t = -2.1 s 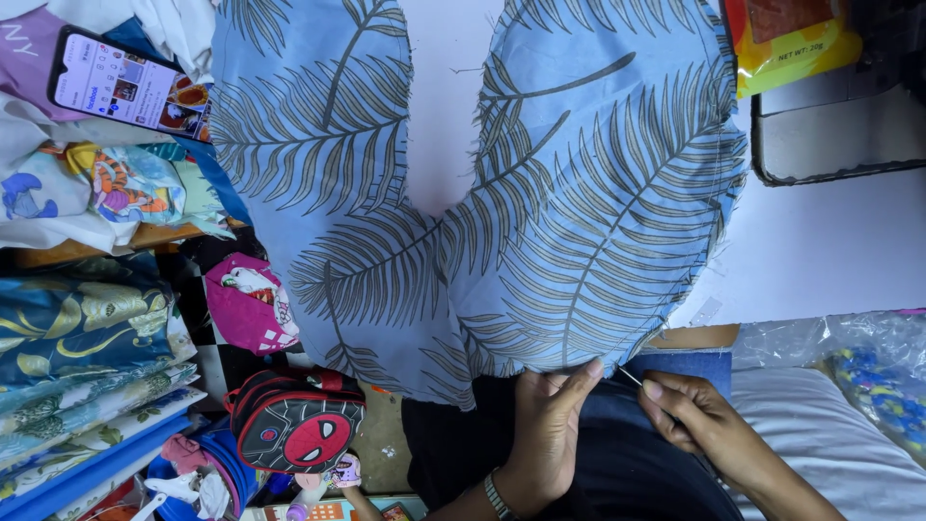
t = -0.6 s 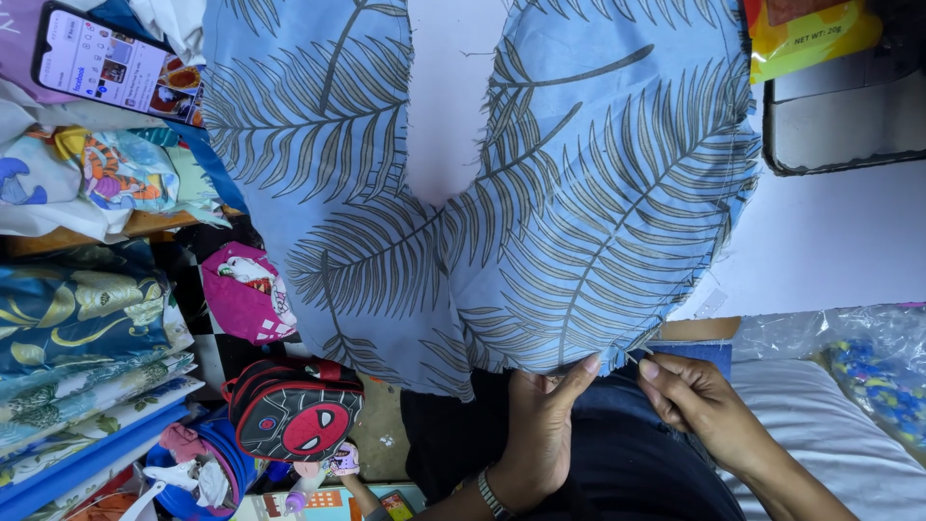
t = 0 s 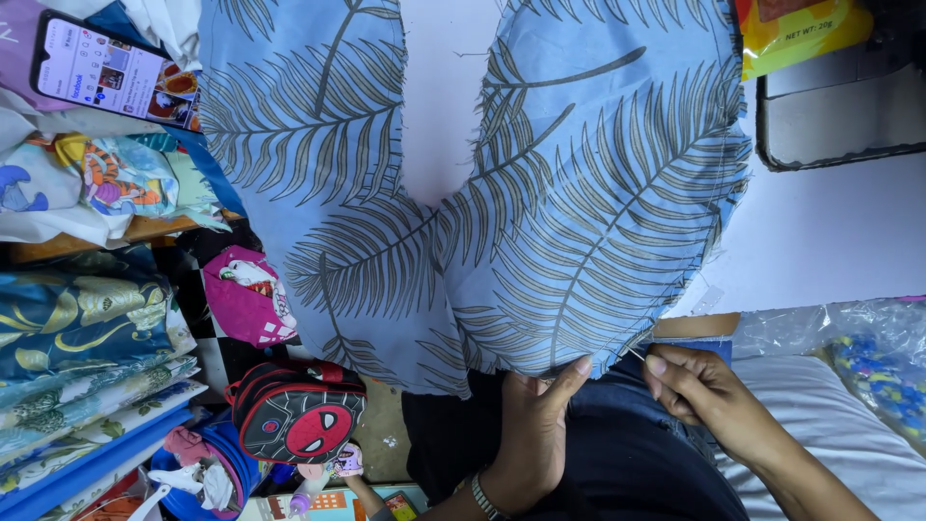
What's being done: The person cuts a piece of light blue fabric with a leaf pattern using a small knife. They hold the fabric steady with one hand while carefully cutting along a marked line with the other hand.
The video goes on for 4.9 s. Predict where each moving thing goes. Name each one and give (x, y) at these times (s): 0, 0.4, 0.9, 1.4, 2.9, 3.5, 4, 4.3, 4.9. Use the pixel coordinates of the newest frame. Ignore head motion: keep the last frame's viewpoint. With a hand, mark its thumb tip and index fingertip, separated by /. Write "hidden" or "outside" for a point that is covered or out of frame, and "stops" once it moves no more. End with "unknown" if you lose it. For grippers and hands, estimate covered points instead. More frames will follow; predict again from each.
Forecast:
light blue leaf-pattern fabric: (469, 243) (466, 245) (464, 242) (460, 240) stops
small blue-handled thread snips: (639, 357) (636, 359) (637, 354) (643, 355) (610, 350) (618, 346) (614, 349) (620, 350) (627, 341)
left hand: (592, 358)/(589, 329) (587, 361)/(584, 330) (577, 366)/(575, 343) (545, 358)/(534, 319) (574, 347)/(568, 374) (574, 350)/(577, 368) (574, 349)/(583, 360) (575, 349)/(575, 362) (583, 344)/(587, 322)
right hand: (652, 358)/(661, 399) (648, 358)/(671, 404) (648, 353)/(654, 394) (655, 358)/(669, 402) (621, 351)/(640, 398) (630, 347)/(639, 392) (626, 349)/(641, 397) (632, 355)/(647, 399) (637, 344)/(651, 390)

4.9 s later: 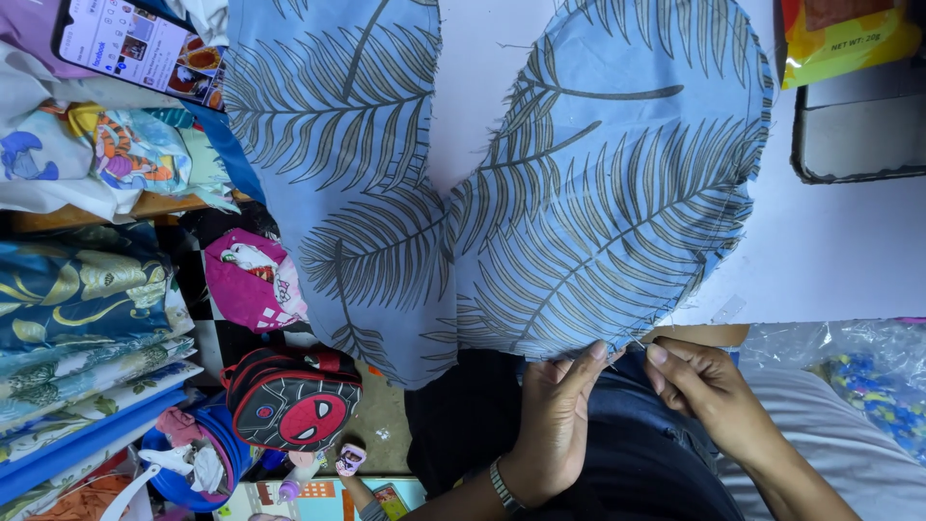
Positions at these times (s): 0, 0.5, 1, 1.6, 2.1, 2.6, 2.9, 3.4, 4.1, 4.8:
left hand: (604, 345)/(607, 323) (603, 347)/(607, 330) (605, 349)/(601, 323) (604, 349)/(605, 334) (602, 349)/(602, 335) (600, 351)/(599, 339) (600, 351)/(603, 339) (601, 351)/(600, 350) (598, 351)/(604, 346) (597, 355)/(594, 327)
right hand: (653, 348)/(664, 395) (654, 353)/(672, 402) (652, 354)/(660, 399) (652, 353)/(662, 401) (658, 356)/(671, 402) (668, 356)/(673, 401) (670, 354)/(670, 399) (658, 347)/(669, 393) (671, 355)/(677, 400) (662, 343)/(675, 391)

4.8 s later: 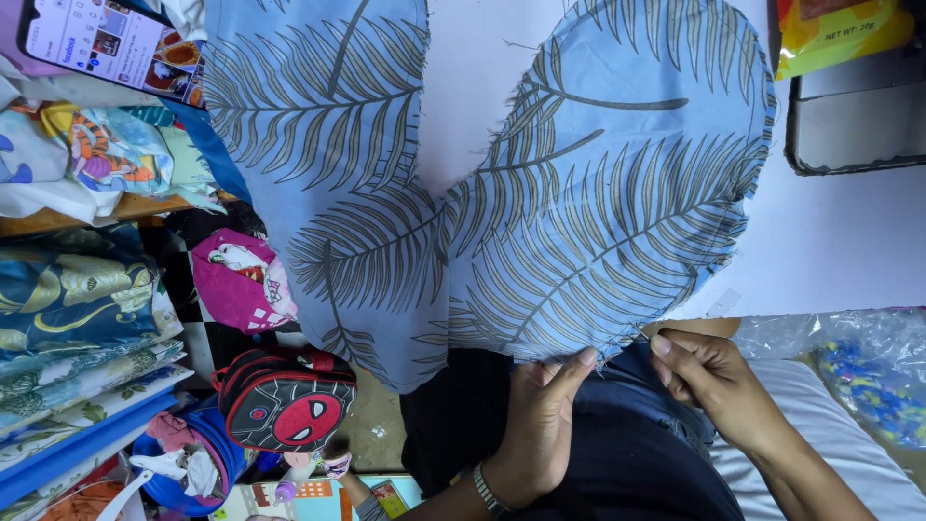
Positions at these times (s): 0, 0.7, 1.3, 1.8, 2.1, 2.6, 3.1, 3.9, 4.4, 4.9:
small blue-handled thread snips: (645, 337) (657, 342) (656, 336) (658, 339) (657, 341) (651, 337) (668, 333) (667, 336) (664, 327) (659, 336)
left hand: (594, 353)/(589, 324) (589, 353)/(591, 351) (584, 353)/(573, 379) (582, 354)/(564, 382) (580, 355)/(565, 383) (581, 354)/(583, 364) (580, 356)/(578, 369) (576, 356)/(564, 384) (575, 359)/(573, 375) (531, 375)/(503, 315)
right hand: (657, 339)/(671, 386) (671, 346)/(678, 392) (667, 337)/(685, 385) (669, 343)/(690, 391) (669, 343)/(689, 392) (663, 339)/(680, 387) (678, 335)/(691, 383) (682, 339)/(695, 387) (675, 328)/(693, 378) (674, 339)/(685, 385)

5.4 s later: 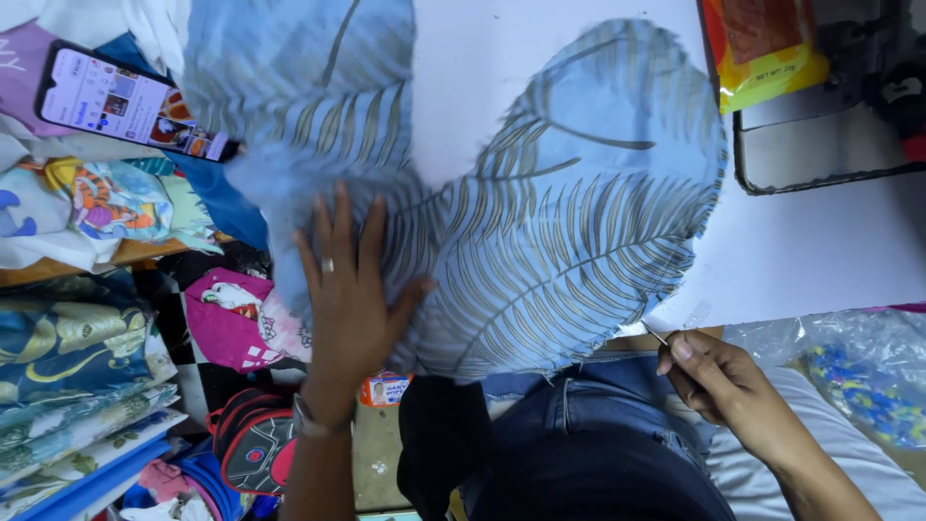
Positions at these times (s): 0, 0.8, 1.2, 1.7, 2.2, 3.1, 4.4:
light blue leaf-pattern fabric: (441, 234) (451, 212) stops
small blue-handled thread snips: (658, 337) (617, 344) (615, 340) (624, 351) (625, 350) (635, 350) (644, 353)
left hand: (433, 280)/(381, 202) (567, 377)/(577, 371) (586, 379)/(596, 367) (571, 338)/(571, 316) (572, 340)/(569, 326) (570, 338)/(567, 335) (568, 341)/(561, 339)
right hand: (681, 342)/(661, 380) (626, 345)/(631, 393) (622, 342)/(638, 394) (635, 349)/(645, 403) (633, 349)/(645, 405) (644, 348)/(655, 403) (654, 352)/(668, 406)

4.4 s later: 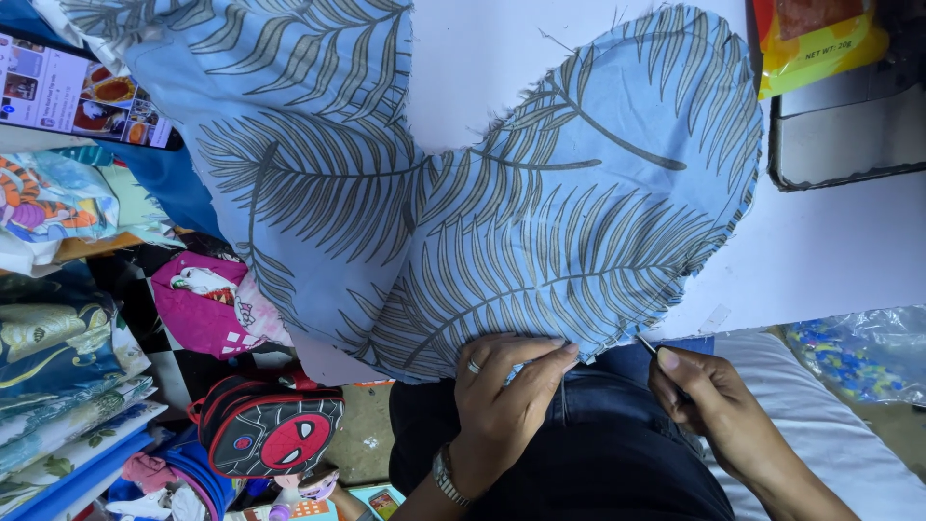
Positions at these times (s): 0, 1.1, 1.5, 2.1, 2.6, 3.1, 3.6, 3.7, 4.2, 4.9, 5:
light blue leaf-pattern fabric: (440, 214) (439, 218) (435, 218) (433, 219) (420, 223) (410, 231) (415, 232) (416, 233) (404, 216) (420, 179) (437, 176)
small blue-handled thread snips: (651, 349) (656, 343) (654, 342) (663, 344) (664, 347) (674, 350) (690, 344) (690, 340) (741, 327) (737, 393) (740, 372)
left hand: (576, 350)/(570, 351) (570, 357)/(566, 359) (566, 357)/(563, 359) (564, 361)/(560, 362) (601, 385)/(596, 355) (587, 353)/(619, 324) (646, 383)/(633, 297) (639, 409)/(594, 302) (382, 283)/(298, 230) (383, 186)/(382, 96) (402, 150)/(380, 77)
right hand: (662, 348)/(675, 404) (667, 341)/(680, 397) (662, 342)/(696, 396) (674, 342)/(692, 396) (681, 349)/(678, 399) (691, 346)/(673, 400) (707, 339)/(694, 392) (708, 340)/(696, 394) (716, 352)/(733, 329) (738, 380)/(720, 375) (736, 362)/(718, 348)

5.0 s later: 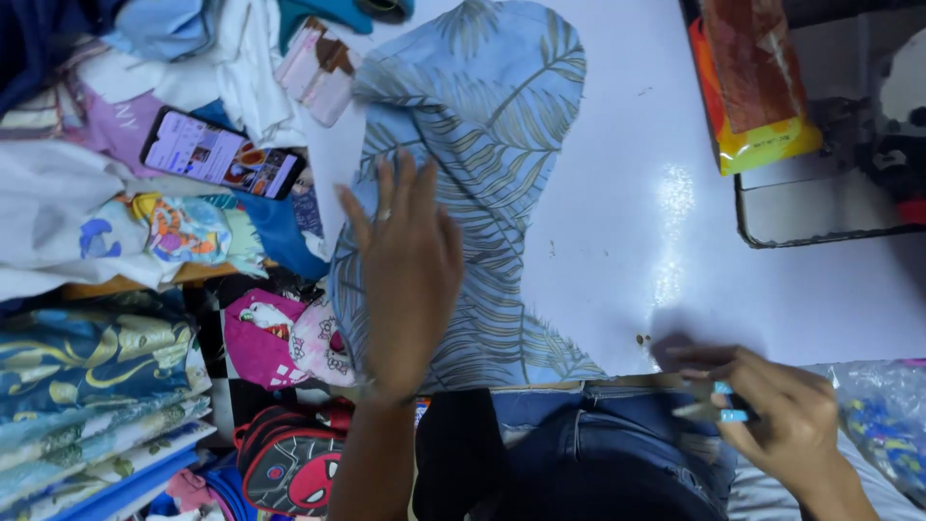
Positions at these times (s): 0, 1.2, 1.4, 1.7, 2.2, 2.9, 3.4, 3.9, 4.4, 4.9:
light blue leaf-pattern fabric: (470, 232) (486, 209) (512, 191) (583, 204) (561, 201) (581, 228) (580, 236) (562, 242) (560, 241) (556, 246)
small blue-handled thread snips: (713, 405) (647, 222) (746, 285) (777, 370) (787, 242) (700, 310) (725, 158) (693, 73) (610, 370) (587, 359)
yellow and red snack packet: (752, 75) (752, 75) (752, 75) (752, 75) (752, 75) (752, 75) (707, 78) (683, 113) (655, 152) (655, 152)
left hand: (443, 208)/(433, 161) (424, 267)/(399, 217) (436, 247)/(419, 192) (528, 211)/(535, 148) (524, 271)/(512, 216) (497, 332)/(506, 298) (526, 357)/(524, 311) (539, 410)/(527, 324) (529, 381)/(531, 366) (530, 390)/(532, 378)
right hand: (706, 393)/(698, 386) (649, 222)/(639, 201) (714, 267)/(727, 253) (762, 340)/(780, 337) (728, 206)/(715, 190) (714, 298)/(699, 261) (730, 158)/(726, 115) (655, 90)/(651, 68) (625, 374)/(625, 415) (603, 368)/(618, 409)

